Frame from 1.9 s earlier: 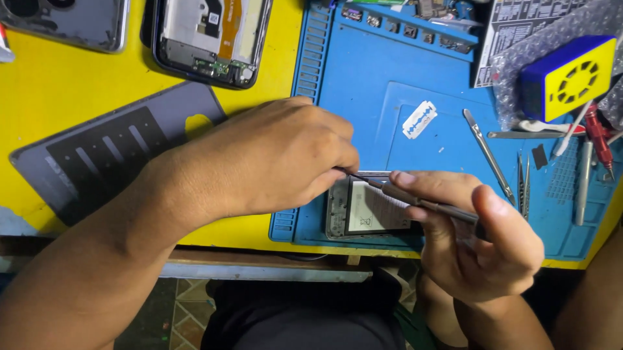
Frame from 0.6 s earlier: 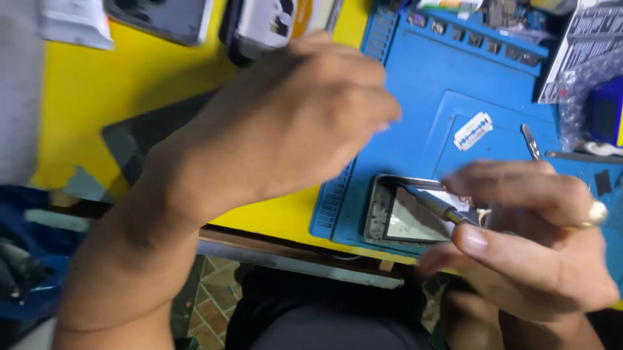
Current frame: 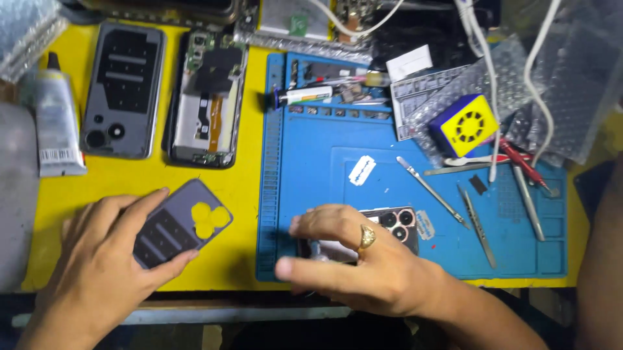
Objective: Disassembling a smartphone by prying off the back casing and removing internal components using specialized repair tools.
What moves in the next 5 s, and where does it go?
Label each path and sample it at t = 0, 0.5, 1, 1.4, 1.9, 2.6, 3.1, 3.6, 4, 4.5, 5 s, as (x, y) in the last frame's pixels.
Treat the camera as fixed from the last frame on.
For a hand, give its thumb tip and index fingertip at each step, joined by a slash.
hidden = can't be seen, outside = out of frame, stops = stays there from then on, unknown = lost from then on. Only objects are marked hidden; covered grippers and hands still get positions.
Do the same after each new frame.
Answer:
gray precision screwdriver: (317, 253) (320, 274) (317, 241) (315, 219) (369, 206) (429, 193) stops
backless smartphone with cracked screen and rose-gold camera rings: (358, 236) (358, 236) (358, 236) (346, 238) (358, 239) (358, 239) (358, 239) (367, 241) (365, 203) (238, 33) (234, 49)
gray-purple phone back cover with camera cutout: (175, 226) (275, 172) (330, 152) stops
white charging cable: (490, 73) (490, 73) (490, 73) (490, 73) (490, 73) (481, 67) (513, 65) (610, 136) (570, 89) (420, 15) outside
left hand: (188, 258)/(164, 192) (273, 138)/(296, 119) (325, 154)/(334, 154) (303, 218)/(296, 216) (295, 218)/(292, 231) (318, 159)/(306, 153) (386, 165)/(388, 169) (358, 266)/(369, 207) (356, 237)/(371, 169) outside (142, 29)/(278, 22)
right hand: (300, 282)/(281, 260) (317, 294)/(283, 289) (330, 232)/(297, 220) (323, 270)/(315, 239) (399, 165)/(375, 140) (481, 167)/(496, 154) (558, 171)/(582, 157) (481, 271)/(491, 262) (514, 229)/(539, 214) (314, 183)/(295, 152) (301, 159)/(288, 150)

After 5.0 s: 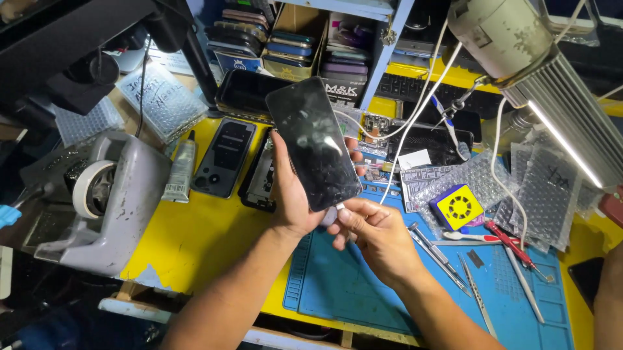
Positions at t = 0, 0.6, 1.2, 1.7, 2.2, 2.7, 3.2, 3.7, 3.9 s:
backless smartphone with cracked screen and rose-gold camera rings: (314, 145) (315, 158) (320, 168) (324, 168) (289, 145) (312, 159) (314, 161) (321, 163) (328, 170)
white charging cable: (409, 126) (416, 132) (420, 128) (425, 134) (448, 151) (468, 146) (463, 148) (430, 132) (429, 133)
left hand: (273, 132)/(339, 135) (272, 142)/(353, 154) (277, 145)/(358, 171) (287, 146)/(359, 170) (251, 130)/(310, 118) (273, 136)/(338, 142) (275, 138)/(344, 146) (281, 143)/(354, 149) (292, 151)/(367, 166)
right hand: (339, 212)/(331, 207) (335, 229)/(331, 228) (339, 232)/(337, 229) (343, 228)/(342, 227) (382, 229)/(389, 213) (394, 223)/(408, 225) (387, 227)/(395, 223) (342, 229)/(339, 230) (344, 238)/(341, 248)

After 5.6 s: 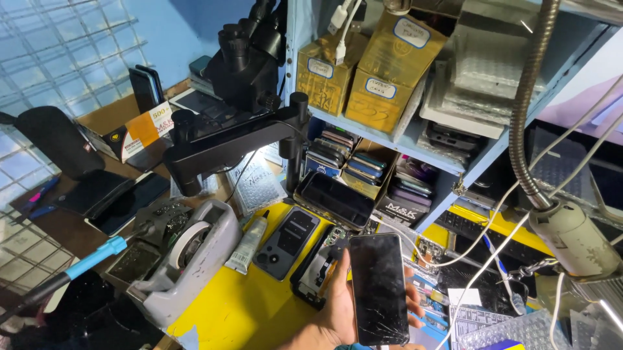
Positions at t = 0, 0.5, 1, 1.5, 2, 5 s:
backless smartphone with cracked screen and rose-gold camera rings: (379, 289) (377, 288) (371, 283) (376, 280) (373, 279) (368, 275)
left hand: (343, 246)/(415, 273) (342, 246)/(410, 278) (334, 243)/(401, 268) (342, 246)/(408, 271) (338, 245)/(403, 267) (328, 242)/(384, 250)

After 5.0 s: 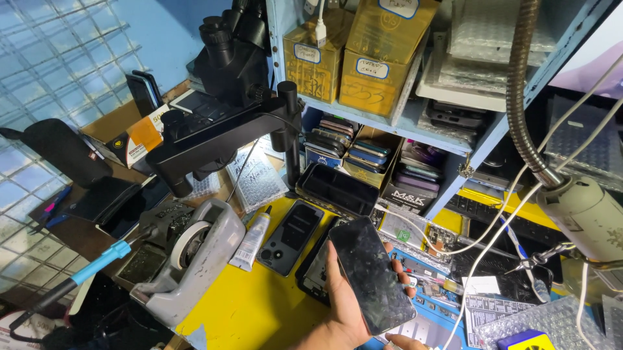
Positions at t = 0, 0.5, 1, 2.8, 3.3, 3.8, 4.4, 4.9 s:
backless smartphone with cracked screen and rose-gold camera rings: (372, 275) (372, 274) (369, 272) (473, 250) (412, 300) outside outside outside
white charging cable: hidden hidden (484, 253) hidden hidden (502, 317) stops
left hand: (329, 243)/(388, 249) (329, 242)/(388, 247) (329, 239)/(385, 247) (467, 223)/(515, 244) (401, 258)/(449, 283) outside outside outside

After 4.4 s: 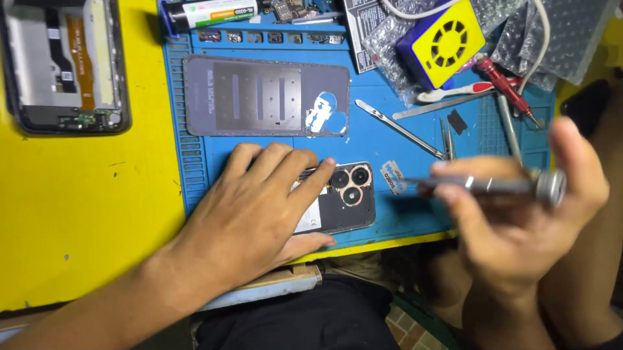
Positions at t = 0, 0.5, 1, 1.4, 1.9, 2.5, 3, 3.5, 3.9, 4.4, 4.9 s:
gray precision screwdriver: (487, 185) (407, 240) (379, 259) (384, 253) (424, 274) (388, 283) (450, 242) (503, 199) (446, 243) (433, 270) hidden
backless smartphone with cracked screen and rose-gold camera rings: (307, 200) (302, 203) (301, 206) (301, 205) (327, 204) (291, 203) (298, 203) (304, 205) (304, 205) (303, 203) (298, 203)
left hand: (330, 242)/(329, 163) (307, 209)/(314, 172) (308, 211)/(311, 173) (312, 209)/(314, 173) (329, 216)/(326, 206) (355, 233)/(344, 244) (361, 232)/(347, 244) (244, 96)/(229, 99) (230, 81)/(223, 83) (347, 207)/(334, 210) (363, 217)/(345, 225)
right hand: (444, 185)/(553, 135) (399, 252)/(457, 242) (382, 263)/(391, 272) (395, 286)/(395, 264) (405, 282)/(406, 267) (378, 309)/(406, 287) (455, 246)/(504, 244) (497, 200)/(569, 178) (441, 247)/(494, 234) (406, 289)/(418, 272) (420, 283)/(429, 264)

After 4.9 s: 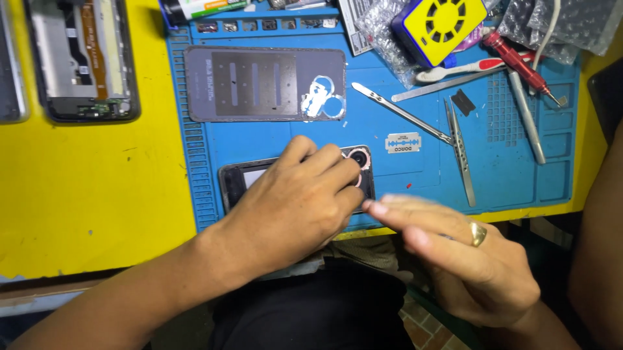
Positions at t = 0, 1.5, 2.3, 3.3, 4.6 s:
gray precision screwdriver: hidden hidden (441, 211) (423, 214) (457, 131)
left hand: (358, 200)/(341, 208) (384, 200)/(375, 207) (294, 115)/(291, 129) (321, 163)/(315, 161) (387, 182)/(370, 195)

